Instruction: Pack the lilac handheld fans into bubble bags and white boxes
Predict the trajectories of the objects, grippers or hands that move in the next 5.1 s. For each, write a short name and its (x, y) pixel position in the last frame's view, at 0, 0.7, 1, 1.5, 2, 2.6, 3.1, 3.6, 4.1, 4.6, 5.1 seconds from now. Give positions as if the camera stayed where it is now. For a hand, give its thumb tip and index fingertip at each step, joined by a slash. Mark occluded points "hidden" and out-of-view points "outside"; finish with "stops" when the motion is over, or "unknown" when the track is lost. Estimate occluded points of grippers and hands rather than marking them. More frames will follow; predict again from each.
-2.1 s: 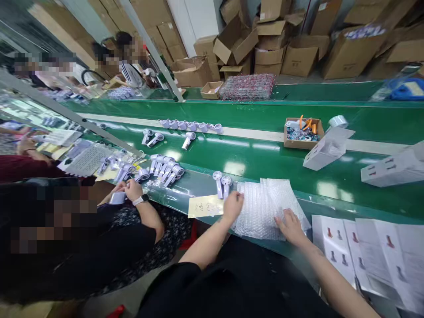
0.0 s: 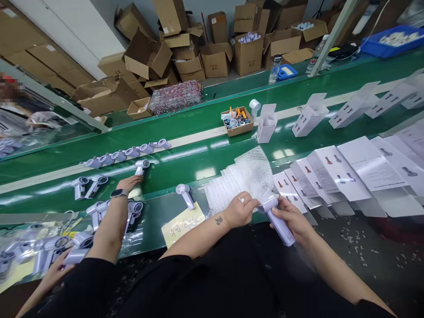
lilac handheld fan: (278, 219) (283, 220) (285, 225) (281, 214) (268, 212) (267, 186) (281, 199) (280, 175) (279, 153) hidden hidden
lilac handheld fan: hidden hidden hidden hidden hidden hidden hidden hidden (174, 199) (190, 194) (183, 200)
clear bubble bag: (255, 175) (287, 178) (273, 203) (279, 212) (269, 213) (266, 186) (277, 197) (277, 174) (277, 154) hidden hidden
white fan box: (288, 191) (288, 191) (288, 191) (288, 191) (286, 191) (281, 187) (282, 188) (276, 189) (275, 153) (270, 142) (265, 132)
left hand: (255, 205)/(262, 204) (260, 202)/(262, 202) (274, 214)/(274, 218) (277, 230)/(282, 191) (255, 217)/(258, 212) (250, 179)/(255, 176) (283, 189)/(283, 180) (281, 207)/(284, 201) (243, 193)/(244, 187) (197, 201)/(198, 202) (190, 202)/(194, 204)
right hand: (272, 208)/(271, 196) (282, 206)/(283, 200) (281, 210)/(282, 211) (292, 215)/(289, 215) (306, 216)/(308, 217) (282, 186)/(277, 183) (284, 194)/(278, 187) (283, 194)/(277, 189) (278, 138)/(278, 137) unknown

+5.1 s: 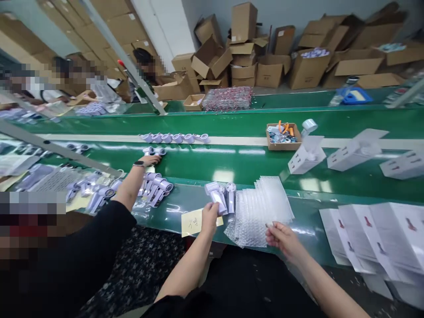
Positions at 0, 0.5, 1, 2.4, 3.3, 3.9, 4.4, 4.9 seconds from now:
lilac handheld fan: (217, 198) (343, 246) (343, 247) (330, 270) (372, 258) (330, 213) (274, 193) (320, 198)
clear bubble bag: (273, 200) (282, 199) (303, 207) (304, 225) (323, 233) (300, 197) (264, 185) (296, 189)
white fan box: hidden hidden hidden hidden hidden (391, 229) (309, 209) (328, 206)
white fan box: hidden hidden hidden hidden hidden hidden (371, 209) (391, 183)
left hand: (220, 201)/(221, 204) (287, 221)/(287, 221) (295, 216)/(296, 220) (305, 241)/(308, 245) (326, 221)/(319, 222) (289, 175)/(289, 176) (254, 172)/(254, 174) (287, 173)/(285, 176)
right hand: (269, 225)/(269, 229) (333, 236)/(327, 235) (318, 232)/(312, 228) (314, 247)/(316, 254) outside outside/(418, 215) (302, 204)/(303, 209) (329, 226)/(336, 214)

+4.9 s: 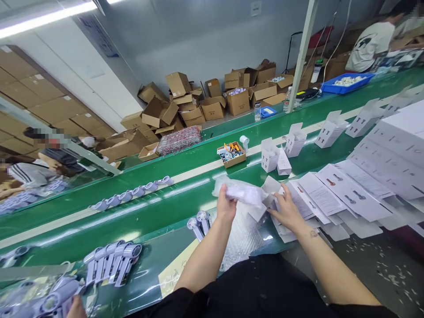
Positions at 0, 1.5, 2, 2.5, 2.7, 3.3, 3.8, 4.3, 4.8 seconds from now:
lilac handheld fan: (242, 193) (244, 174) (251, 158) hidden hidden hidden hidden hidden hidden
lilac handheld fan: (204, 222) (204, 222) (204, 222) (204, 222) (205, 227) (236, 222) (257, 218) (254, 234) (247, 250)
clear bubble bag: (240, 193) (244, 174) (251, 158) hidden hidden hidden hidden hidden hidden
clear bubble bag: hidden hidden hidden hidden hidden (228, 207) (231, 214) (225, 222) (218, 222)
white fan box: (270, 194) (244, 153) (247, 147) (239, 168) stops
white fan box: (284, 163) hidden hidden hidden (254, 205) stops
left hand: (226, 184)/(228, 187) (250, 181)/(247, 183) (254, 169)/(256, 162) (201, 221)/(202, 223) (205, 230)/(198, 232) (228, 225)/(233, 233) (249, 228)/(250, 227) (225, 231)/(227, 231) (224, 237)/(226, 237)

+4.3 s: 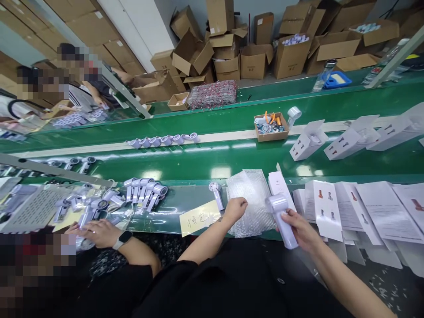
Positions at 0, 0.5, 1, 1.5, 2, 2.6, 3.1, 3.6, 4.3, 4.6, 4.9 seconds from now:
lilac handheld fan: (282, 220) (270, 230) (277, 237) (278, 242) (280, 241) (270, 231) (269, 227) (244, 195) (280, 188) (280, 194) (280, 189)
clear bubble bag: (250, 196) (246, 195) (249, 197) (255, 205) (254, 207) (268, 234) (268, 232) (244, 196) (284, 192) (286, 197) (285, 192)
white fan box: (280, 187) (280, 187) (280, 187) (280, 187) (280, 187) (280, 187) (280, 187) (283, 195) (277, 201) (283, 204) (282, 200)
left hand: (246, 204)/(248, 204) (248, 211)/(250, 211) (247, 222)/(255, 223) (257, 230)/(261, 228) (263, 224)/(267, 222) (265, 217)/(267, 216) (275, 249)/(270, 215) (235, 192)/(233, 194) (273, 177)/(281, 176) (282, 185)/(287, 182) (289, 194)/(284, 184)
right hand: (279, 214)/(279, 210) (264, 223)/(263, 212) (269, 227)/(267, 217) (272, 230)/(274, 228) (270, 231)/(273, 215) (279, 227)/(284, 233) (271, 218)/(273, 225) (270, 187)/(272, 168) (280, 208)/(284, 191) stops

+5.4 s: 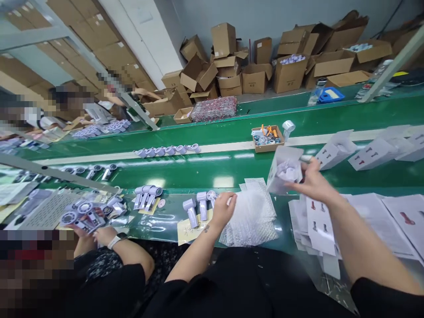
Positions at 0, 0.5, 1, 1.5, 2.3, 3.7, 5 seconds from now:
lilac handheld fan: (213, 199) (213, 201) (288, 215) (279, 229) (274, 233) (267, 223) hidden
clear bubble bag: hidden (251, 208) (253, 208) (257, 204) (260, 200) (267, 224) (270, 187)
white fan box: (285, 172) (305, 166) (330, 157) stops
white fan box: (321, 225) (321, 225) (321, 225) (321, 225) (321, 225) (321, 225) (276, 194)
left hand: (234, 197)/(235, 197) (220, 210)/(219, 217) (265, 212)/(265, 215) (262, 211)/(267, 213) (264, 226)/(269, 227) (263, 210)/(261, 206) (287, 206)/(281, 191)

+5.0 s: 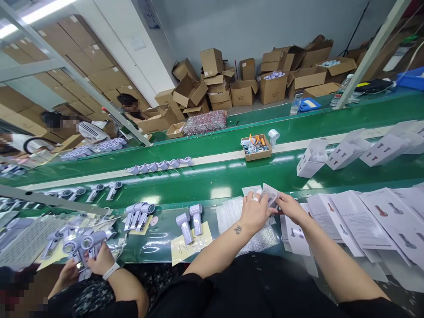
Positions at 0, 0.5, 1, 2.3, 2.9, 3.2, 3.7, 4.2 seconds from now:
lilac handheld fan: hidden (273, 172) (267, 163) hidden hidden hidden hidden hidden
lilac handheld fan: (197, 217) (194, 214) (212, 204) (273, 237) (271, 246) (272, 236) (273, 233) (264, 227)
clear bubble bag: (257, 193) (273, 172) (267, 163) hidden hidden hidden hidden hidden
clear bubble bag: hidden (254, 202) (254, 202) (251, 202) (257, 200) (267, 196) (264, 226) (261, 225)
white fan box: (264, 200) (278, 171) (296, 159) stops
left hand: (275, 210)/(269, 196) (207, 210)/(207, 211) (214, 214)/(210, 213) (251, 212)/(254, 214) (252, 235)/(261, 234) (254, 224)/(256, 216) (260, 222)/(259, 222) (265, 243)/(271, 214)
right hand: (272, 199)/(267, 195) (274, 163)/(279, 165) (258, 181)/(261, 179) (268, 226)/(267, 217) (265, 231)/(269, 224) (269, 224)/(273, 223) (272, 226)/(275, 229) (272, 214)/(274, 220)

